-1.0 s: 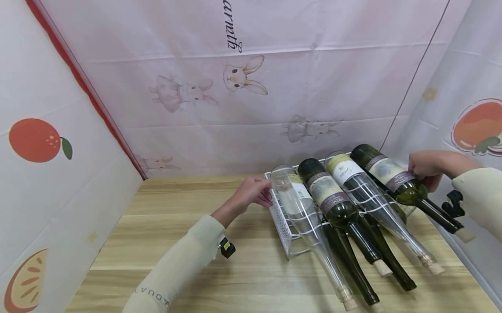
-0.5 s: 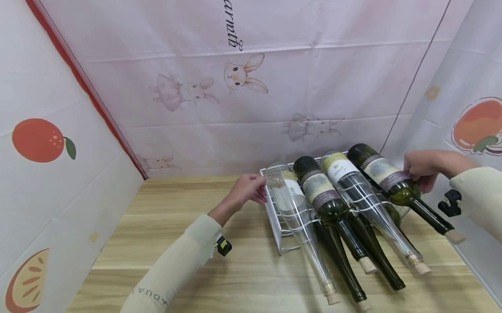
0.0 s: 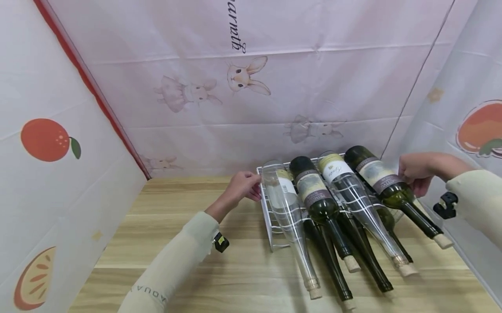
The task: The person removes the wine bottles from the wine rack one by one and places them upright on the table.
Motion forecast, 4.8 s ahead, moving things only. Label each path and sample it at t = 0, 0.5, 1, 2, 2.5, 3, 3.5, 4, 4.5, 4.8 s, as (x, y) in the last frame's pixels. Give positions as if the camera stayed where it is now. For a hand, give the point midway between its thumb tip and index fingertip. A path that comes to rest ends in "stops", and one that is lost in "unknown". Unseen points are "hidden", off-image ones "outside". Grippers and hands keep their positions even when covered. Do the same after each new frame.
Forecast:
white wire wine rack: (326, 203) (320, 200) (316, 196) (307, 193) (301, 190) (296, 189) (292, 186) stops
clear glass wine bottle with cork: (286, 211) (278, 208) (272, 203) (260, 199) (253, 195) (248, 193) (244, 189) stops
left hand: (258, 183) (251, 181) (248, 176) (239, 172) (234, 168) (231, 167) (228, 165) stops

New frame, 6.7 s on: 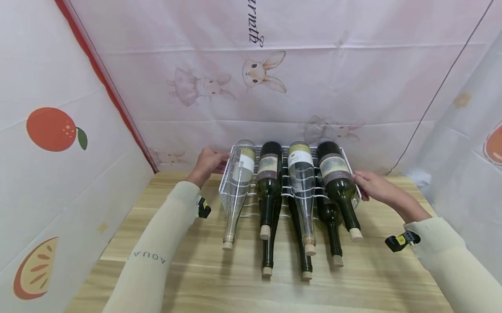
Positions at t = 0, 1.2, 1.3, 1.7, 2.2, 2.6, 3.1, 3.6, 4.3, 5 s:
left hand: (225, 157) (226, 158) (226, 158) (225, 162) (225, 165) (224, 166) (224, 169) (227, 168) (238, 174) (245, 176)

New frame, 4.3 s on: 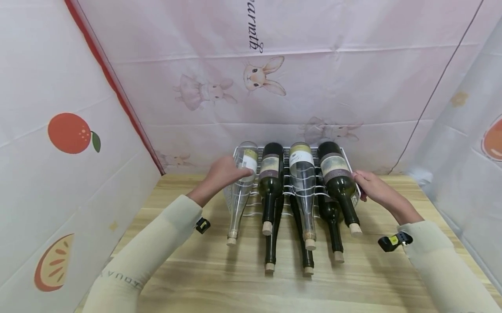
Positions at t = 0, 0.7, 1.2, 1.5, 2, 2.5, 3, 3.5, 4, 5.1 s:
clear glass wine bottle with cork: (242, 180) (243, 179) (243, 180) (242, 180) (242, 178) (240, 176) (239, 174) (239, 173) (237, 170) (236, 166)
left hand: (241, 174) (248, 176) (247, 177) (248, 177) (248, 174) (245, 171) (243, 170) (245, 169) (242, 166) (238, 157)

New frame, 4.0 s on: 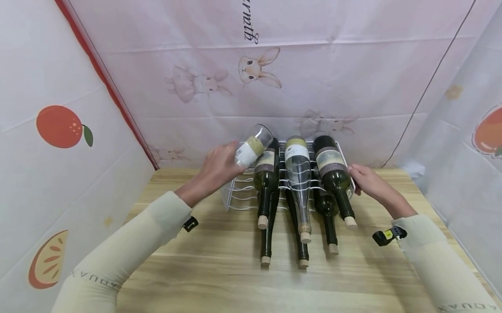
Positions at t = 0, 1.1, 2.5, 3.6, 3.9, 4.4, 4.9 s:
clear glass wine bottle with cork: (232, 164) (231, 160) (242, 149) (266, 144) (271, 145) (275, 145) (279, 146)
left hand: (237, 159) (233, 151) (248, 144) (269, 141) (274, 141) (282, 141) (290, 143)
right hand: (345, 174) (346, 175) (350, 159) (328, 157) (321, 156) (312, 151) (305, 150)

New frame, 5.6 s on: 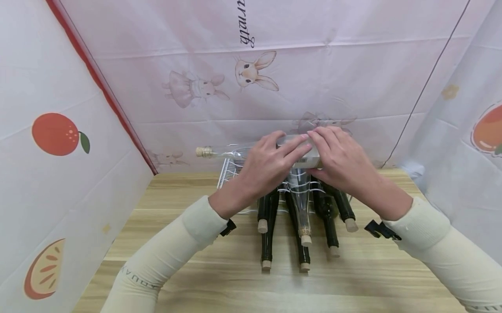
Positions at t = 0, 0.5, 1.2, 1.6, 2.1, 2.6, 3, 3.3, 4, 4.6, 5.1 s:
clear glass wine bottle with cork: (281, 152) (285, 151) (299, 141) (314, 133) (333, 126) (349, 122) (362, 117) (371, 113) (385, 118) (392, 127) (391, 132)
left hand: (296, 151) (301, 152) (295, 151) (294, 152) (290, 152) (278, 150) (266, 148) (256, 147) (236, 150) (227, 164) (224, 167)
right hand: (304, 153) (309, 152) (324, 142) (337, 140) (349, 136) (362, 136) (369, 137) (375, 136) (379, 146) (379, 151) (377, 154)

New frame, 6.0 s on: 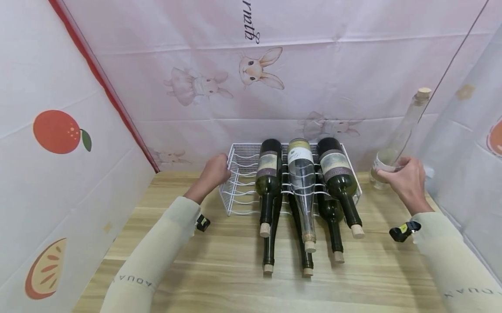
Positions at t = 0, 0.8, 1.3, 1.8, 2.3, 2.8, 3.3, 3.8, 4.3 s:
right hand: (383, 166) (385, 170) (385, 170) (384, 171) (384, 180) (381, 190) (367, 174) (352, 169) (333, 179)

